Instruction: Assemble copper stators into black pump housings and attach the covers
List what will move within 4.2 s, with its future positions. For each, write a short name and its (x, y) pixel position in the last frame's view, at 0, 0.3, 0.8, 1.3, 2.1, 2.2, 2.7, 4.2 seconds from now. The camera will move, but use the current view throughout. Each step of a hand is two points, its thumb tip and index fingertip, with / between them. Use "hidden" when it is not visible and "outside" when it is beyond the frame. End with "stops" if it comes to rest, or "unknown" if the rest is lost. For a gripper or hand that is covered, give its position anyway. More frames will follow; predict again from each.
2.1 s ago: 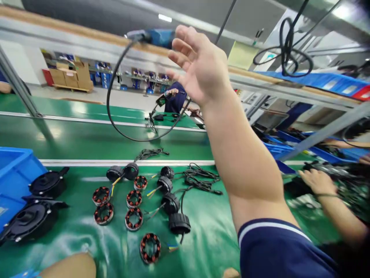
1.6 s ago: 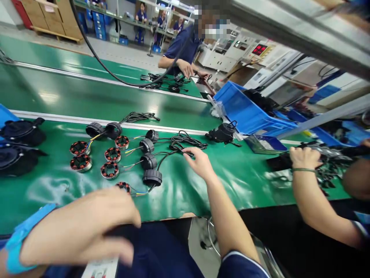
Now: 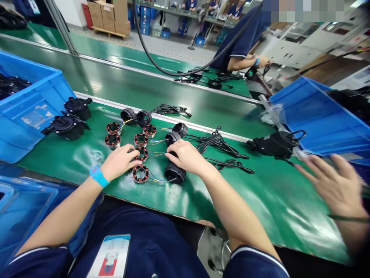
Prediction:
copper-wound stator: (140, 154) (142, 182) (140, 167) (139, 166) (171, 188) (169, 187) (166, 186) (136, 176)
black round cover with cable: (173, 153) (198, 205) (167, 216) (170, 229) stops
black pump housing: (68, 127) (68, 127) (68, 127) (61, 122) (152, 181) (151, 180) (150, 180) (133, 177)
left hand: (140, 161)/(137, 154) (140, 196)/(135, 183) (131, 169)/(135, 154) (83, 121)/(92, 128) (169, 197)/(148, 169) (168, 197)/(148, 168) (163, 196)/(145, 169) (151, 177)/(121, 175)
right hand: (166, 155)/(168, 154) (189, 195)/(196, 201) (165, 198)/(154, 192) (147, 174)/(140, 166) (171, 201)/(170, 197) (167, 197)/(166, 193) (161, 197)/(166, 193) (146, 246)/(132, 212)

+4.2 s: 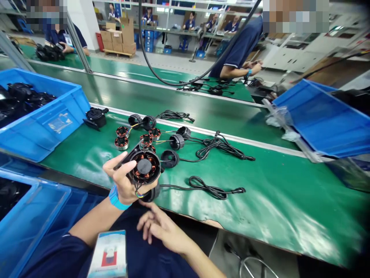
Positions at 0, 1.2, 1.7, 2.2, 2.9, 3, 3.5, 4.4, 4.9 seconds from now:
copper-wound stator: (145, 167) (156, 183) (154, 189) hidden hidden hidden hidden hidden hidden
black round cover with cable: (150, 192) (177, 161) (160, 173) (156, 183) (157, 187) (157, 187) (156, 187) (274, 186) (338, 164)
black pump housing: (142, 169) (155, 185) (153, 189) (154, 191) (166, 190) (166, 190) (164, 187) (260, 193) (321, 171)
left hand: (157, 170)/(133, 163) (160, 195)/(154, 189) (149, 199)/(149, 187) (138, 182)/(144, 164) (166, 201)/(172, 173) (167, 196)/(173, 174) (163, 199)/(171, 169) (196, 215)/(203, 181) (184, 206)/(191, 185)
right hand: (153, 235)/(140, 206) (167, 174)/(175, 147) (159, 186)/(157, 155) (159, 201)/(149, 165) (159, 203)/(163, 165) (159, 202)/(165, 165) (184, 181)/(194, 163) (296, 197)/(288, 198) (361, 168)/(342, 173)

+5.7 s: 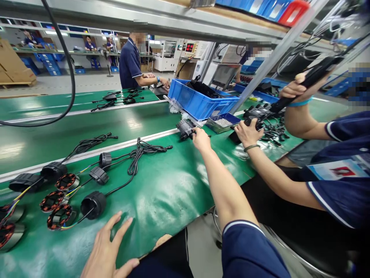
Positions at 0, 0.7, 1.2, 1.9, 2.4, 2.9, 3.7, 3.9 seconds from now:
black round cover with cable: (186, 126) (176, 122) (186, 130) (168, 175) (172, 176) (201, 158) (215, 136) (214, 136)
black pump housing: (185, 133) (175, 127) (187, 142) (174, 183) (177, 186) (195, 169) (209, 143) (208, 143)
right hand: (192, 134)/(191, 132) (173, 130)/(172, 115) (182, 136)/(189, 127) (160, 190)/(182, 160) (167, 189)/(182, 171) (193, 166)/(211, 154) (205, 141)/(222, 132) (205, 142)/(221, 132)

